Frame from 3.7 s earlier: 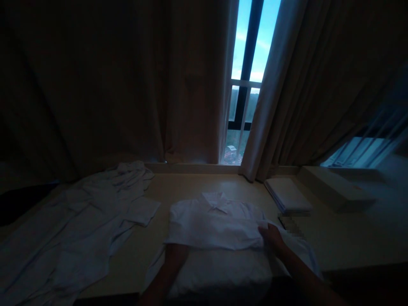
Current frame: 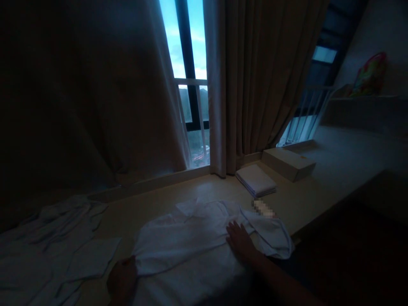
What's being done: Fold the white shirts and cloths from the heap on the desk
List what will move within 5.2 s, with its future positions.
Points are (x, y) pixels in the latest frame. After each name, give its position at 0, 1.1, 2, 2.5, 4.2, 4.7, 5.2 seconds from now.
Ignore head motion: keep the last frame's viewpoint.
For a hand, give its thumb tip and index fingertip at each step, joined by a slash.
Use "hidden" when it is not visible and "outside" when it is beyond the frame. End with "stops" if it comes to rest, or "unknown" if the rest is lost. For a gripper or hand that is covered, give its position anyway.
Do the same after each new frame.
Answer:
white long-sleeved collared shirt: (194, 255) (187, 257) (192, 254) (193, 255) (187, 255) (189, 263) (191, 259)
right hand: (229, 238)/(226, 228) (211, 256)/(209, 238) (245, 238)/(242, 228) (278, 261)/(277, 249) unknown

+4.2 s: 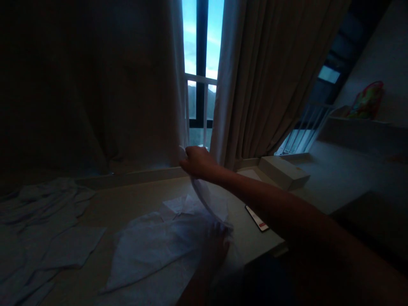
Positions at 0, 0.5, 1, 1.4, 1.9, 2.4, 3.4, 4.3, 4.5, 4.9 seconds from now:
white long-sleeved collared shirt: (175, 253) (177, 261) (178, 258) (184, 255) (190, 248) (187, 249) (192, 246) (186, 254) stops
left hand: (229, 243)/(227, 228) (143, 261)/(148, 262) (124, 262)/(115, 272) (135, 263)/(127, 268) (140, 249)/(134, 242) (158, 238)/(146, 228) (174, 220)/(168, 210) (149, 249)/(140, 236) (152, 244)/(147, 230) (157, 234)/(151, 222)

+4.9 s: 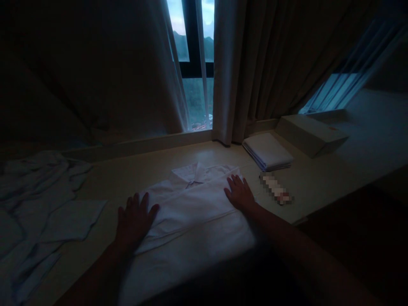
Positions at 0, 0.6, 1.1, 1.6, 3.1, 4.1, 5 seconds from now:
white long-sleeved collared shirt: (193, 223) (195, 227) (195, 225) (195, 221) (192, 221) (191, 208) (189, 216)
left hand: (157, 207)/(150, 194) (162, 238)/(158, 218) (160, 235)/(156, 215) (160, 234)/(156, 215) (165, 194)/(159, 182) (164, 184)/(157, 174) (162, 218)/(156, 202)

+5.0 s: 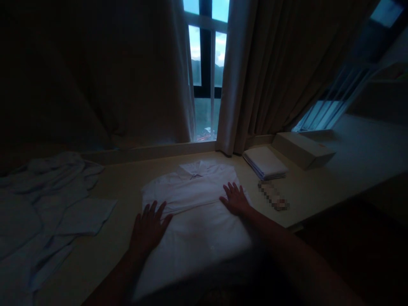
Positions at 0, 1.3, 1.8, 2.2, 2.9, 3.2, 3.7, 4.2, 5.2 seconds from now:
left hand: (169, 218)/(164, 203) (171, 239)/(165, 221) (172, 222)/(168, 207) (169, 224)/(166, 208) (167, 226)/(162, 211) (159, 222)/(155, 209) (153, 220)/(138, 215) (153, 226)/(140, 218) unknown
right hand: (221, 197)/(225, 186) (192, 232)/(191, 214) (213, 219)/(214, 203) (237, 211)/(240, 198) (236, 209)/(239, 201) (239, 200)/(238, 193) (239, 201)/(239, 193) (239, 201)/(240, 194) (242, 211)/(242, 201)

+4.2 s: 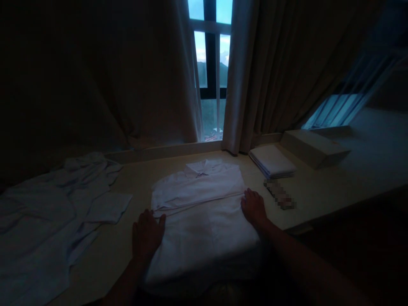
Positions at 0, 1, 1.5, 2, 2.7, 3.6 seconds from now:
right hand: (244, 199)/(245, 192) (246, 208)/(247, 198) (247, 207)/(247, 197) (247, 207)/(247, 197) (246, 203)/(246, 193) (241, 195)/(242, 185)

